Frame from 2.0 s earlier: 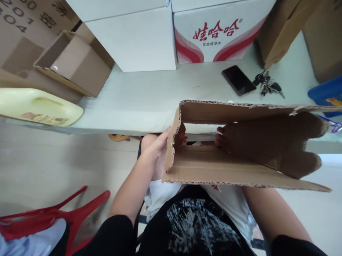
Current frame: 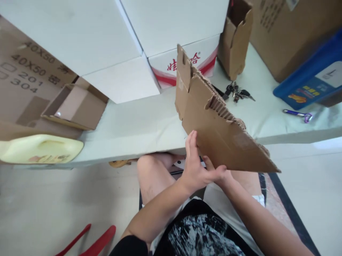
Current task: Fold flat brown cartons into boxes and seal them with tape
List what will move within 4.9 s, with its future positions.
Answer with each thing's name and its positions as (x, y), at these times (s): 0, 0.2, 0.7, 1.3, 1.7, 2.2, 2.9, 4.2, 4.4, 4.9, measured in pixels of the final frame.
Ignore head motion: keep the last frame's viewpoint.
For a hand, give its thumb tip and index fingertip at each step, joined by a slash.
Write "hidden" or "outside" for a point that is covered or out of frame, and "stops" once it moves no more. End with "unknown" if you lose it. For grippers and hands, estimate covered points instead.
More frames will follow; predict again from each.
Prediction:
brown carton with torn edge: (216, 124) (226, 123) outside (297, 10) (277, 19) (194, 86) stops
left hand: (227, 172)/(198, 132) (250, 189)/(217, 127) (300, 136)/(293, 95) (264, 120)/(258, 110) (262, 127)/(258, 119) (261, 128)/(262, 128) (169, 144)/(171, 143) (183, 147)/(183, 143) (181, 145)/(183, 142) (172, 139)/(177, 141)

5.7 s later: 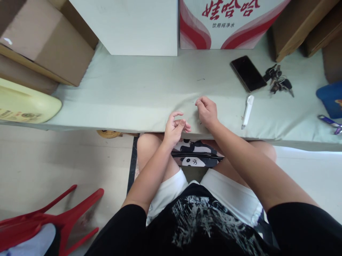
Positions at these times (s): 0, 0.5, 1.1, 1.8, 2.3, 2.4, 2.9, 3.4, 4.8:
small brown carton: (47, 43) (47, 43) (47, 43) (47, 43) (47, 43) (47, 43) (47, 43) (47, 43) (157, 86)
left hand: (186, 119)/(183, 117) (185, 115)/(182, 115) (193, 116)/(191, 115) (189, 117)/(192, 115) (199, 135)/(202, 134) (198, 139)/(203, 130) (178, 119)/(177, 121) (66, 75)/(69, 76) (135, 96)/(126, 101)
right hand: (197, 102)/(198, 107) (184, 122)/(185, 123) (190, 113)/(194, 119) (189, 117)/(187, 120) (195, 112)/(193, 118) (196, 113)/(193, 118) (196, 113)/(193, 119) (190, 117)/(190, 125) (186, 117)/(188, 122)

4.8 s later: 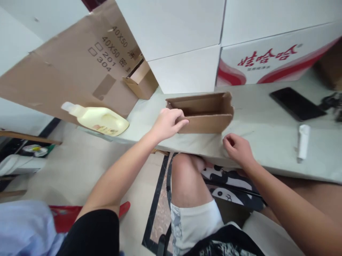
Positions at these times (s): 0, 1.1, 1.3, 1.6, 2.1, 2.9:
small brown carton: (200, 114) (238, 130) (238, 129) (239, 129) (241, 125) (243, 126)
left hand: (186, 121)/(180, 125) (222, 117)/(224, 107) (223, 123)/(225, 103) (227, 123)/(225, 104) (230, 127)/(228, 101) (238, 124)/(231, 115)
right hand: (225, 140)/(227, 145) (302, 130)/(291, 128) (298, 130)/(289, 117) (299, 132)/(293, 119) (283, 143)/(295, 109) (312, 146)/(268, 128)

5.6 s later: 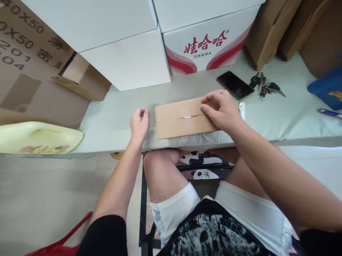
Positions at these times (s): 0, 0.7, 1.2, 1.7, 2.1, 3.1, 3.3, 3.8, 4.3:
small brown carton: (186, 118) (195, 117) (197, 115) (196, 114) (193, 116) (192, 118) stops
white utility knife: (242, 111) (242, 111) (243, 115) (283, 84) (231, 88) (224, 98) (222, 100) (218, 96) (213, 101)
left hand: (151, 109)/(151, 115) (187, 115)/(186, 107) (189, 113)/(187, 105) (187, 115)/(187, 102) (188, 116)/(187, 102) (188, 115)/(188, 102) (188, 115)/(188, 101) (187, 116)/(189, 107) (188, 115)/(189, 107)
right hand: (202, 108)/(202, 103) (205, 100)/(204, 97) (239, 122)/(244, 116) (240, 92)/(257, 93) (207, 78)/(206, 95) unknown

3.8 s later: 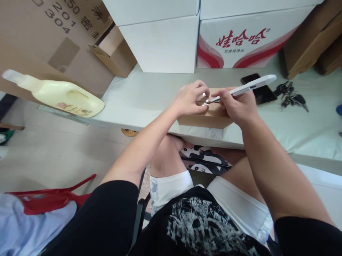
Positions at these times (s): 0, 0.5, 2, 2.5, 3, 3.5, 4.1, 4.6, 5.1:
white utility knife: (242, 90) (235, 95) (235, 96) (272, 94) (262, 118) (255, 133) (255, 133) (255, 133) hidden
left hand: (203, 106)/(207, 98) (205, 106)/(207, 99) (205, 106)/(208, 100) (204, 106)/(208, 100) (203, 106)/(208, 100) (203, 104)/(209, 99) (189, 101)/(197, 93) (191, 104)/(185, 85) (185, 111)/(189, 93)
right hand: (215, 88)/(214, 99) (213, 94)/(212, 101) (216, 97)/(217, 96) (249, 90)/(253, 90) unknown

